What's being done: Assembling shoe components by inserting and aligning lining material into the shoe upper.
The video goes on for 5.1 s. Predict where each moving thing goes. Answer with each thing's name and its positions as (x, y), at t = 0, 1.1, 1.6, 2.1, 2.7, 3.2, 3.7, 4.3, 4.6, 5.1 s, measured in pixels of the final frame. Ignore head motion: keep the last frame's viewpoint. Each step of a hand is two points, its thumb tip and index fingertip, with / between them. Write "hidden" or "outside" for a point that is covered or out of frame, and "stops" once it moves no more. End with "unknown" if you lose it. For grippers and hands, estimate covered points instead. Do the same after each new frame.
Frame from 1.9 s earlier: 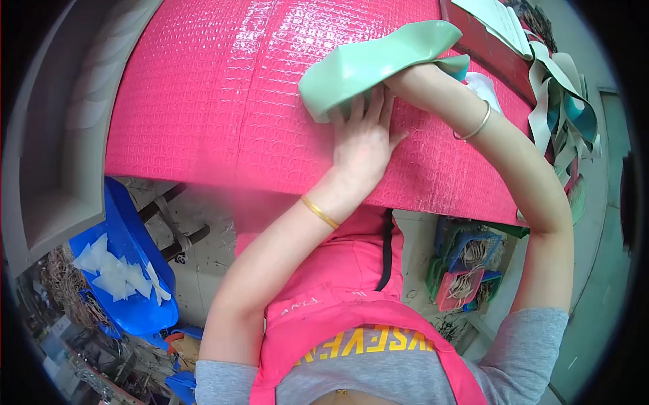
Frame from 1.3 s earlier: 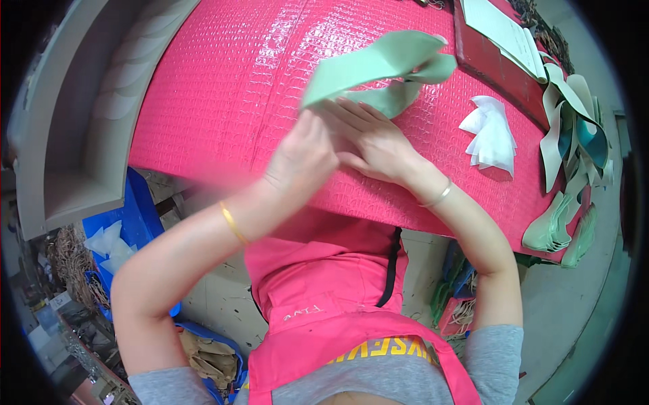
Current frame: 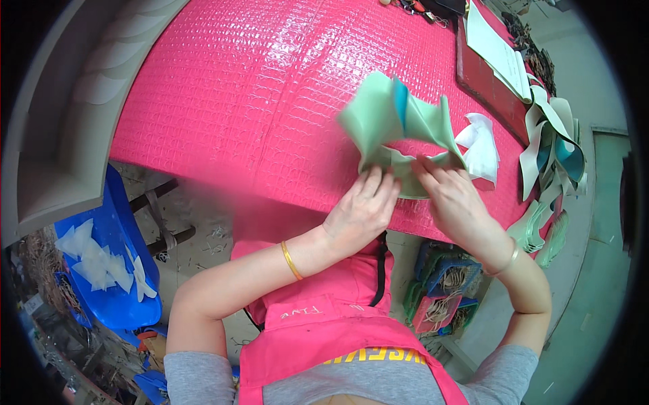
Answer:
mint green shoe upper: (401, 132) (405, 139) (410, 116) (402, 147) (342, 102) (325, 133) (346, 125) (353, 174) (329, 156) (350, 169)
left hand: (381, 210)/(390, 181) (396, 203)/(408, 175) (409, 193)/(410, 187) (387, 230)/(380, 214) (350, 131)/(352, 105) (249, 169)/(239, 137) (315, 68)/(301, 74) (298, 187)/(307, 183) (293, 142)/(291, 132) (328, 214)/(332, 213)
right hand: (432, 194)/(424, 172) (437, 206)/(432, 183) (444, 197)/(435, 190) (419, 227)/(428, 211) (389, 133)/(397, 86) (349, 187)/(355, 165) (373, 140)/(374, 133) (396, 163)/(388, 151) (364, 126)/(358, 116) (372, 114)/(373, 94)

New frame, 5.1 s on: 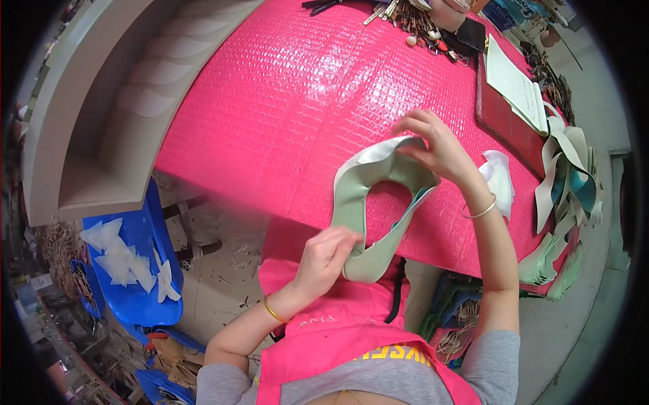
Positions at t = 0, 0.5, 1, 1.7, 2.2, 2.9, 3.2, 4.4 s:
mint green shoe upper: (375, 202) (372, 215) (377, 212) (387, 209) (384, 210) (409, 207) (410, 217) (416, 218)
left hand: (353, 241)/(357, 240) (355, 232)/(359, 203) (360, 213)/(363, 187) (369, 200)/(376, 175) (376, 196)/(386, 172) (460, 279)/(453, 262) (385, 219)/(395, 196) (407, 209)/(412, 189)
right hand: (397, 154)/(399, 136) (363, 173)/(359, 166) (362, 171)/(357, 157) (383, 168)/(389, 153) (392, 163)/(400, 155) (408, 182)/(407, 169) (409, 179)/(408, 166) (423, 171)/(423, 159)

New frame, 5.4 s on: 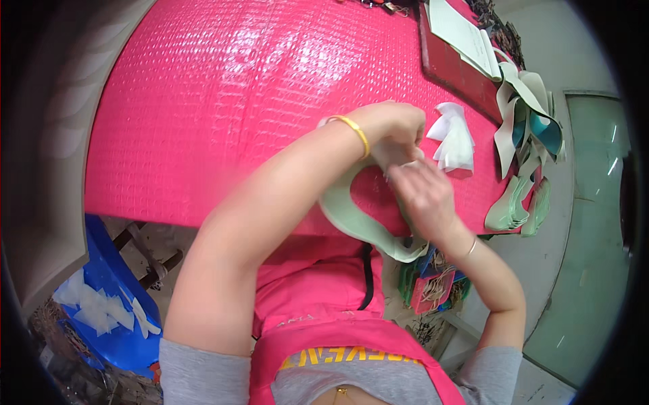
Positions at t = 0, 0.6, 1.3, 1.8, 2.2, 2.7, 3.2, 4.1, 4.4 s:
mint green shoe upper: (365, 197) (355, 195) (370, 185) (375, 185) (374, 182) (376, 188) (370, 186) (363, 176) (344, 143)
left hand: (409, 156)/(411, 145) (403, 136)/(399, 126) (351, 188)/(358, 161) (362, 186)/(370, 162) (371, 192)/(383, 165) (370, 184)/(386, 163) (364, 191)/(388, 168) (301, 82)/(287, 55) (318, 124)/(327, 121)
right hand: (403, 189)/(397, 170) (382, 184)/(386, 165) (366, 144)/(381, 139) (385, 160)/(388, 138) (393, 160)/(394, 137) (404, 209)/(402, 173) (401, 229)/(386, 202) (367, 237)/(363, 198) (416, 147)/(424, 123)

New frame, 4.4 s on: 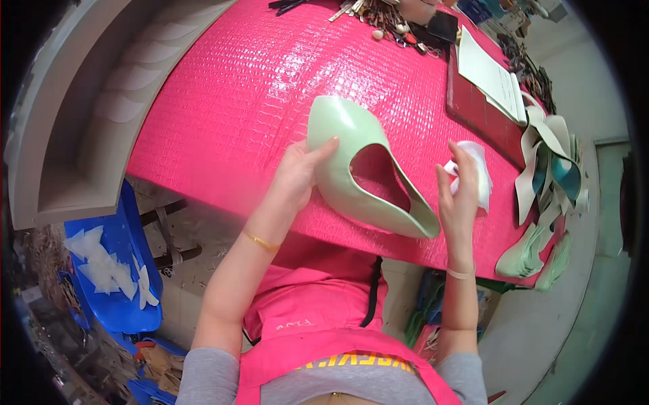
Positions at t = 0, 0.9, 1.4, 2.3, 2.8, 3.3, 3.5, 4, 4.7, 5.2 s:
mint green shoe upper: (360, 162) (367, 158) (359, 174) (394, 163) (375, 173) (329, 155) (340, 171) (332, 166) (559, 265) (561, 263)
left hand: (338, 141)/(349, 142) (358, 113)/(367, 123) (372, 101)/(375, 111) (392, 183)/(386, 183) (355, 266)/(357, 241) (338, 208)/(346, 183) (317, 204)/(319, 188) (266, 172)/(279, 157) (317, 207)/(343, 195) (345, 223)/(361, 214)
right hand: (426, 174)/(437, 153) (349, 183)/(360, 202) (384, 258)/(399, 222) (436, 140)/(426, 140) (391, 140)/(372, 120) (391, 217)/(380, 188) (396, 230)/(394, 215) (387, 228)/(385, 201) (541, 246)/(537, 254) (542, 174)/(551, 159)

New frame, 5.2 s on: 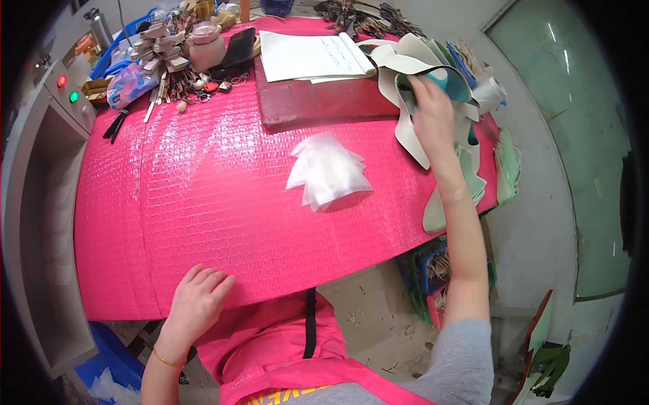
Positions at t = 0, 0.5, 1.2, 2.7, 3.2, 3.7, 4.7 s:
inside-out cream shoe upper with teal lining: hidden hidden (338, 87) (205, 242) (175, 249) stops
stack of translucent white lining pieces: (328, 171) (328, 171) (328, 171) (328, 171) (328, 171) (341, 180) (310, 140)
bunch of cream and teal shoe uppers: (431, 81) (427, 69) (456, 48) (413, 81) stops
left hand: (223, 291)/(230, 278) (286, 175)/(293, 142) (323, 84)/(315, 86) (106, 211)/(144, 161) (219, 183)/(220, 156) (316, 181)/(306, 170) (284, 145)/(269, 135)
right hand: (417, 107)/(416, 85) (409, 15)/(402, 11) outside (196, 214)/(182, 207) (357, 181)/(345, 155) (330, 141)/(318, 129) (351, 214)/(339, 195)

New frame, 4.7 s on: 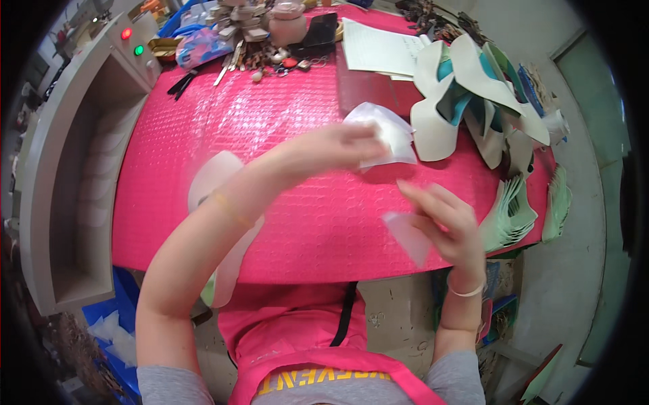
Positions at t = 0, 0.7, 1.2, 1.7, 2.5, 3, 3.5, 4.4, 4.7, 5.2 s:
inside-out cream shoe upper with teal lining: (225, 218) (225, 218) (225, 218) (217, 270) (225, 269) (227, 268) (223, 272) (220, 257) (199, 205) (199, 205)
single translucent white lining piece: (408, 235) (349, 238) (355, 255) (249, 244) (227, 245) (228, 246) (219, 243) (213, 235) (194, 172) (194, 172)
left hand: (365, 132)/(347, 119) (322, 219)/(321, 194) (265, 193)/(267, 190) (196, 265)/(179, 244) (189, 255)/(192, 264) (194, 258)/(188, 265) (209, 294)/(196, 270) (129, 253)/(128, 244) (107, 217)/(106, 212) (102, 213)/(100, 209)
right hand: (418, 215)/(411, 193) (358, 239)/(376, 230) (368, 243)/(362, 237) (250, 233)/(237, 238) (229, 235)/(244, 243) (234, 257)/(236, 238) (213, 278)/(196, 260) (215, 244)/(221, 229) (221, 153)/(215, 129) (221, 183)/(219, 178)

